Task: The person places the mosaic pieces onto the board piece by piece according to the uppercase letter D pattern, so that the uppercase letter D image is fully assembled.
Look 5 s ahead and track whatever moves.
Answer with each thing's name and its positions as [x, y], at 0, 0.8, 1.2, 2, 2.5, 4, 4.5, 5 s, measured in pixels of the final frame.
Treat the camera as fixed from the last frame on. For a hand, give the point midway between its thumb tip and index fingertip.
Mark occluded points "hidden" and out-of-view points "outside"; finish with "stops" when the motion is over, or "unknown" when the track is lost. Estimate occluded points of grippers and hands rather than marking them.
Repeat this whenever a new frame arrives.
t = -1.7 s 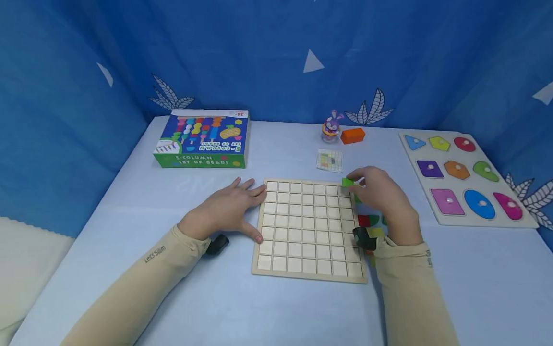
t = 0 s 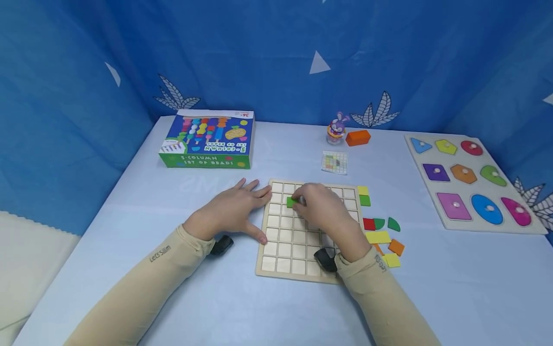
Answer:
right hand: [291, 205] [288, 202] [287, 203] [346, 193] [366, 207] stops

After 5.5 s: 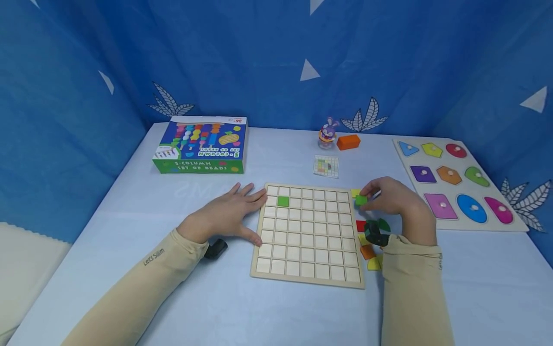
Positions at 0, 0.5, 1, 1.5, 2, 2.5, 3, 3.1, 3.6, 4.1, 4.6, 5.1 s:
light green square tile: [361, 201] [337, 195] [308, 197] [298, 202] stops
right hand: [361, 204] [337, 198] [307, 200] [297, 206] [295, 207] [295, 205] [327, 194] [335, 193] [353, 194] stops

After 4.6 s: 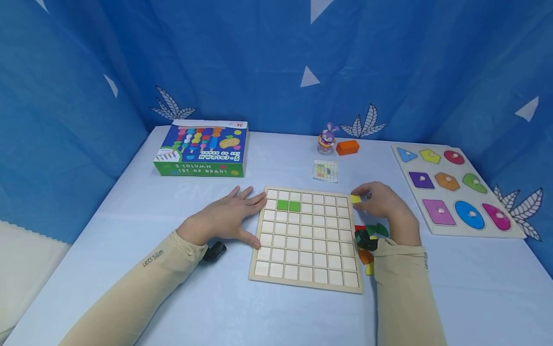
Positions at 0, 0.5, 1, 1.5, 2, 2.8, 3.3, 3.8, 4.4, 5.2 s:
yellow square tile: [356, 199] [356, 196] [337, 193] [312, 202] [307, 207] stops
right hand: [355, 202] [355, 199] [334, 197] [309, 206] [304, 211] [304, 211] [329, 209] [366, 247] [372, 249] [373, 248]

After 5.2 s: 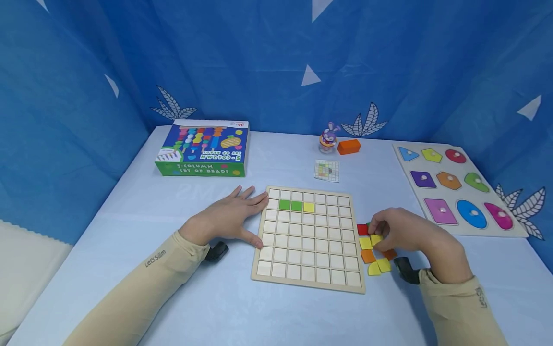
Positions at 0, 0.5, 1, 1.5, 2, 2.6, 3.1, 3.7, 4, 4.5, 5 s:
yellow square tile: [376, 239] [365, 223] [329, 219] [302, 215] [288, 217] [284, 217] stops
right hand: [374, 247] [361, 231] [325, 225] [297, 220] [283, 223] [283, 222] [282, 222] [285, 221] [293, 222] [332, 235] [369, 253]

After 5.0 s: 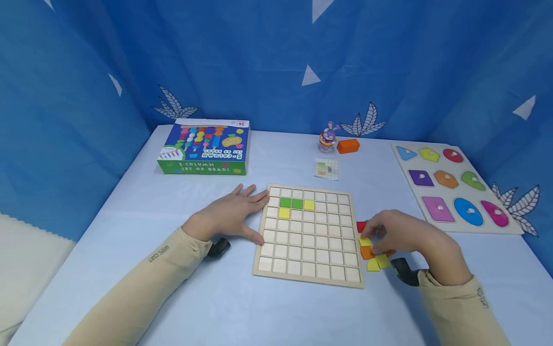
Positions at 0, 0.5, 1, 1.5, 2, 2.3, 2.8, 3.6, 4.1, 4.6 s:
yellow square tile: [365, 242] [365, 240] [366, 241] [367, 234] [347, 221] [331, 220] [296, 221] [283, 225] stops
right hand: [369, 250] [365, 245] [367, 246] [369, 236] [347, 220] [331, 219] [295, 222] [282, 229] [282, 229] [288, 229]

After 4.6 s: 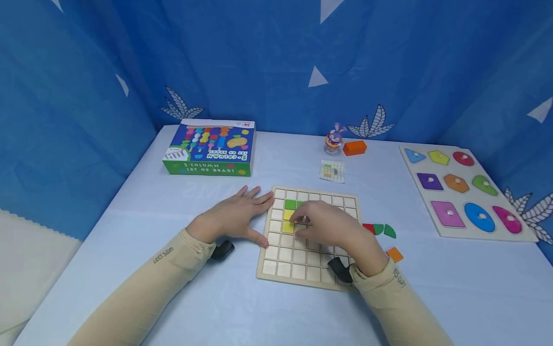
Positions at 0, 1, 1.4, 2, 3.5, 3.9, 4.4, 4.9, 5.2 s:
yellow square tile: hidden hidden [389, 266] [390, 263] [314, 234] [293, 239] [288, 240] stops
right hand: [292, 232] [379, 269] [387, 275] [388, 272] [310, 242] [290, 246] [285, 248] stops

